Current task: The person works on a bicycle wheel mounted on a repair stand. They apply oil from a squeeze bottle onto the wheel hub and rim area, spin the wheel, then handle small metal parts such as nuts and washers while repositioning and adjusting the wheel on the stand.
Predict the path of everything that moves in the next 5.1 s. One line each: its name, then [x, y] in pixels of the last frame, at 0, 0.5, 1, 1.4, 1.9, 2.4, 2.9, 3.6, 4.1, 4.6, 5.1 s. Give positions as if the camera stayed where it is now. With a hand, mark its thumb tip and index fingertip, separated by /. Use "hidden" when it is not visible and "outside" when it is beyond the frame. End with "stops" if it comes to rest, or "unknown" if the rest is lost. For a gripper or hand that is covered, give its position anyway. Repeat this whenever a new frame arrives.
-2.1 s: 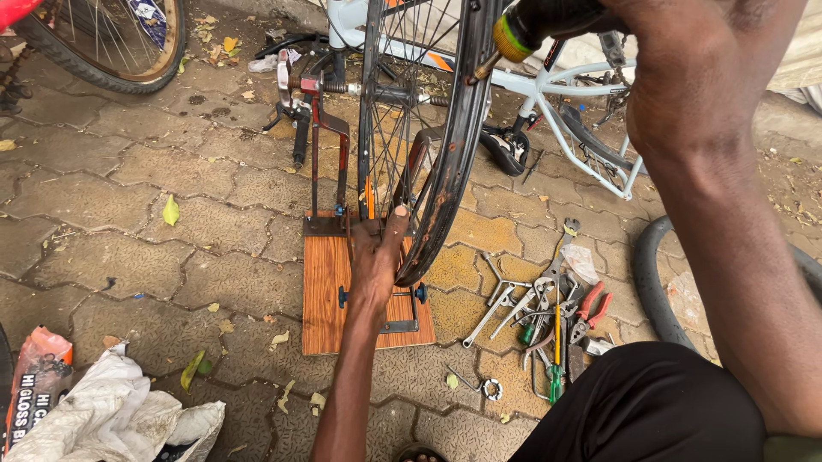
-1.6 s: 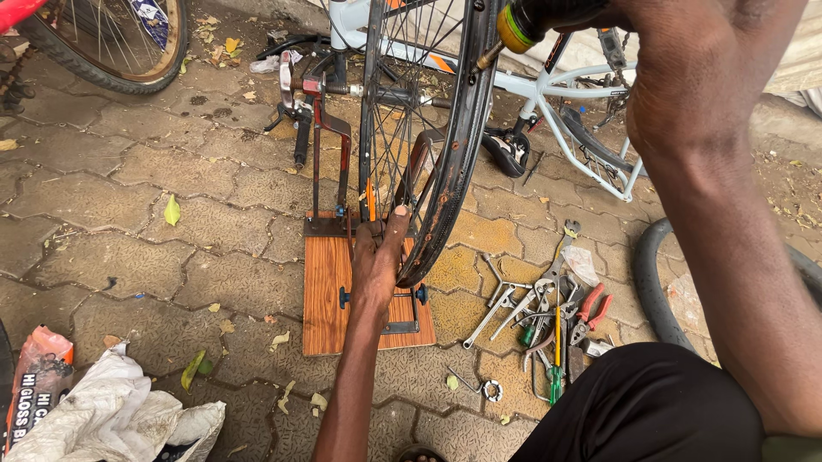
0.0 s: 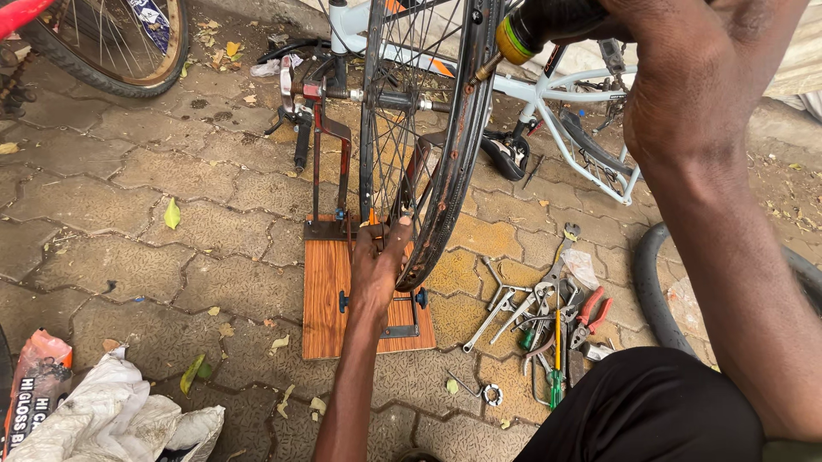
brown oil squeeze bottle with yellow cap: [552, 21] [551, 20] [550, 19] [546, 32] [549, 24] [546, 28] [549, 22] [542, 30] [548, 22] [543, 33] [541, 33]
left hand: [407, 225]/[396, 237] [407, 220]/[397, 233] [405, 220]/[397, 231] [411, 218]/[397, 226] [412, 211]/[404, 224] [402, 213]/[383, 221] [407, 216]/[382, 227] [407, 208]/[391, 223] [411, 197]/[402, 227] [415, 188]/[403, 221] [413, 189]/[402, 218]
right hand: [632, 22]/[609, 7] [633, 13]/[608, 4] [629, 16]/[608, 9] [626, 24]/[606, 17] [629, 16]/[598, 11] [629, 3]/[611, 7] [624, 4]/[596, 4] [618, 12]/[604, 17] [616, 16]/[603, 22] [620, 21]/[610, 28] [602, 35]/[608, 23]

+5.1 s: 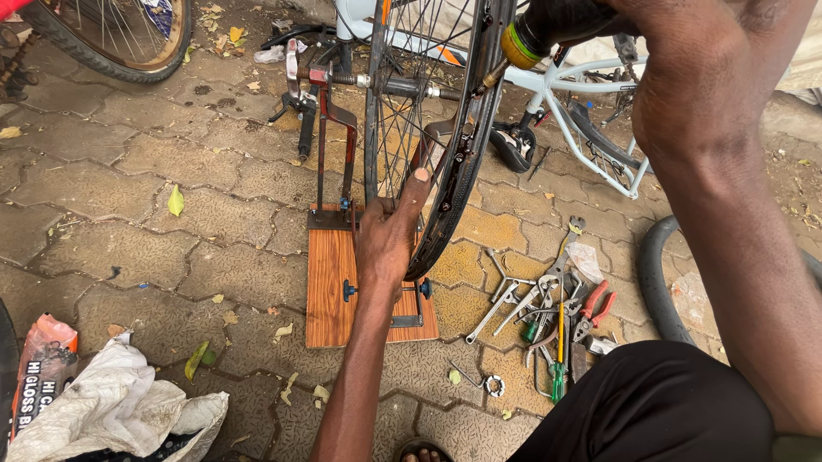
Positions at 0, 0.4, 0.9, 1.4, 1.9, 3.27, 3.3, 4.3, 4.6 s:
black spoked bicycle wheel: [434, 110] [433, 184] [439, 211] [429, 181] [404, 154] [391, 177] [390, 177] [391, 148] [395, 173]
brown oil squeeze bottle with yellow cap: [555, 24] [547, 147] [543, 216] [541, 253] [535, 257] [517, 261] stops
truing stand's hinged metal gauge arm: [405, 320] [405, 320] [405, 320] [405, 320] [405, 320] [405, 320] [405, 320] [369, 299] [367, 300]
left hand: [421, 181]/[409, 210] [386, 173]/[397, 209] [369, 201]/[372, 186] [473, 185]/[462, 159] [383, 241]/[393, 219] [417, 242]/[394, 259] [416, 245]/[391, 261] [339, 219]/[351, 228] [307, 255]/[335, 291]

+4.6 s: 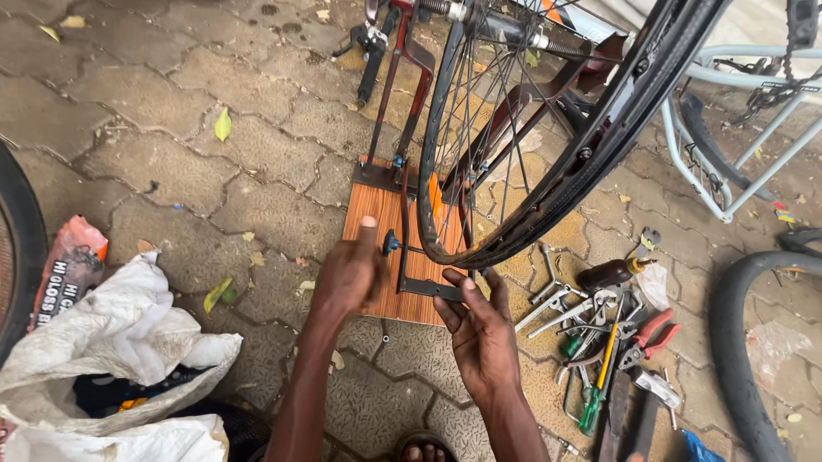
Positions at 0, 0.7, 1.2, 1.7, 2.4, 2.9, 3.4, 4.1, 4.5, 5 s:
left hand: [367, 215]/[388, 261] [405, 199]/[394, 237] [373, 215]/[386, 265] [367, 218]/[379, 252] [387, 230]/[386, 254] [401, 231]/[392, 248] [356, 210]/[379, 254] [348, 221]/[374, 261] [348, 226]/[368, 245] [372, 223]/[390, 239]
right hand: [473, 283]/[478, 264] [448, 302]/[493, 255] [444, 305]/[490, 251] [441, 307]/[484, 253] [439, 308]/[479, 253] [438, 311]/[469, 255] [446, 303]/[467, 264] [446, 302]/[454, 243] [444, 305]/[449, 249] [448, 302]/[449, 250]

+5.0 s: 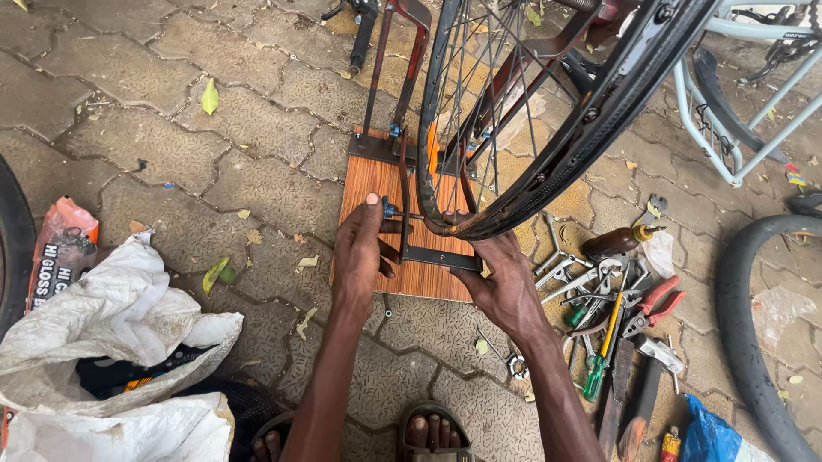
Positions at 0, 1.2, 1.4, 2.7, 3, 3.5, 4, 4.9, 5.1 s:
black spoked bicycle wheel: [546, 95] [546, 100] [537, 110] [540, 107] [540, 107] [540, 107] [540, 107] [561, 69] [558, 70]
silver ring-shaped spoke wrench: [519, 366] hidden hidden [502, 329] [500, 309] [492, 309] [490, 311] [498, 283] [510, 283]
left hand: [368, 195]/[388, 211] [446, 148]/[467, 181] [397, 122]/[429, 148] [396, 221]/[398, 206] [387, 208]/[382, 208] [390, 209]/[390, 202] [401, 175]/[405, 154] [579, 187]/[507, 168] [564, 182]/[503, 171]
right hand: [449, 274]/[449, 220] [510, 330]/[525, 314] [511, 337]/[518, 325] [509, 299]/[493, 301] [489, 305]/[491, 292] [484, 310]/[487, 298] [481, 322]/[490, 297] [506, 282]/[497, 284] [511, 280]/[512, 283]

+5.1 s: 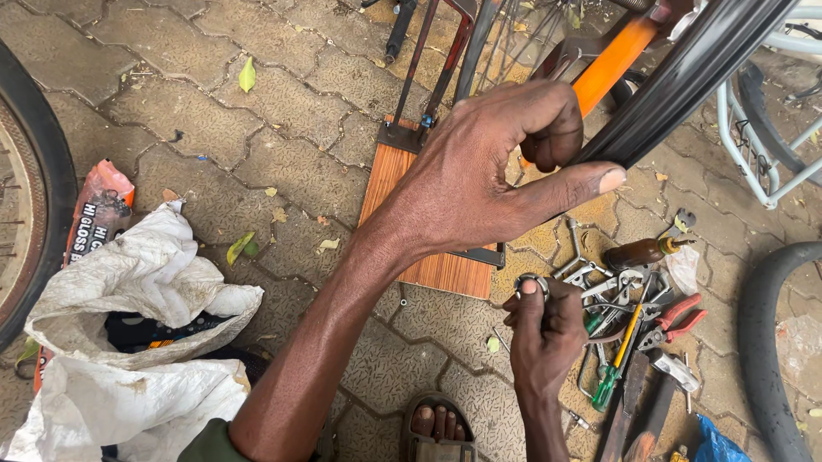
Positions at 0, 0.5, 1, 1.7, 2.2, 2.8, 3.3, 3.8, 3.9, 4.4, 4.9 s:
black spoked bicycle wheel: [616, 71] [611, 78] [627, 77] [600, 95] [637, 72] [634, 72] [632, 75] [621, 79] [623, 76] [607, 90] [601, 95]
silver ring-shaped spoke wrench: [532, 286] [514, 259] [538, 277] [510, 291] [501, 291] [501, 295] [500, 297] [500, 303] [499, 303] [498, 302] [493, 305]
left hand: [609, 185]/[546, 170] [578, 203]/[532, 197] [623, 171]/[611, 68] [441, 128]/[457, 156] [675, 149]/[597, 107] [691, 136]/[688, 12] [682, 123]/[674, 16] [689, 124]/[659, 44] [690, 121]/[676, 49] [548, 234]/[512, 226] [526, 228]/[491, 219]
right hand: [533, 284]/[533, 287] [518, 258]/[529, 264] [539, 274]/[535, 281] [514, 291]/[507, 289] [503, 291]/[497, 290] [502, 296]/[496, 295] [501, 298]/[495, 298] [499, 303]/[494, 303] stops

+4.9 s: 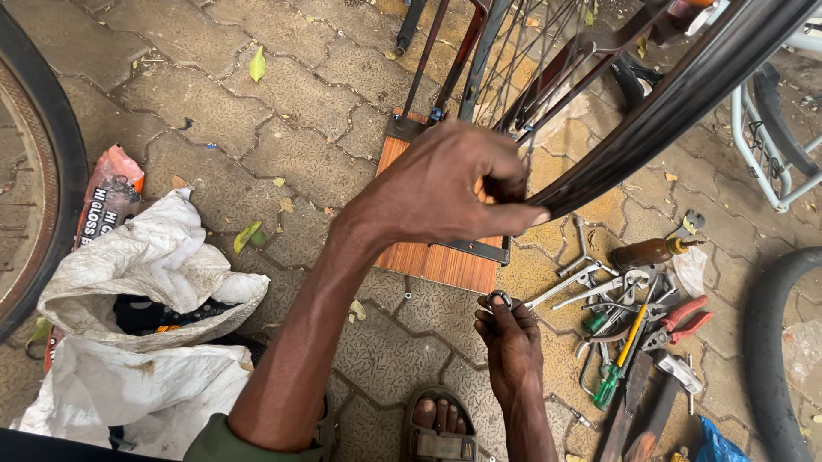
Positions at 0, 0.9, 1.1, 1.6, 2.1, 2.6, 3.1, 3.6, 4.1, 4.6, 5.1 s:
black spoked bicycle wheel: [616, 90] [637, 69] [659, 47] [569, 95] [555, 98] [579, 76] [620, 36] [633, 33] outside [644, 18] [639, 20]
silver ring-shaped spoke wrench: [498, 300] [505, 300] [517, 293] [582, 213] [574, 208] [596, 169] hidden hidden hidden outside hidden
left hand: [537, 222]/[502, 213] [660, 131]/[615, 132] [644, 135]/[606, 130] [489, 247]/[475, 200] [477, 232]/[473, 208] [480, 233]/[476, 212] [530, 210]/[513, 186] [534, 194]/[515, 210] [533, 190]/[514, 209] [536, 195]/[519, 206] [562, 181]/[548, 160]
right hand: [499, 301]/[494, 301] [506, 300]/[500, 300] [528, 294]/[514, 289] [557, 228]/[612, 201] [555, 229]/[632, 184] [565, 191]/[609, 142] [658, 40]/outside outside outside outside outside

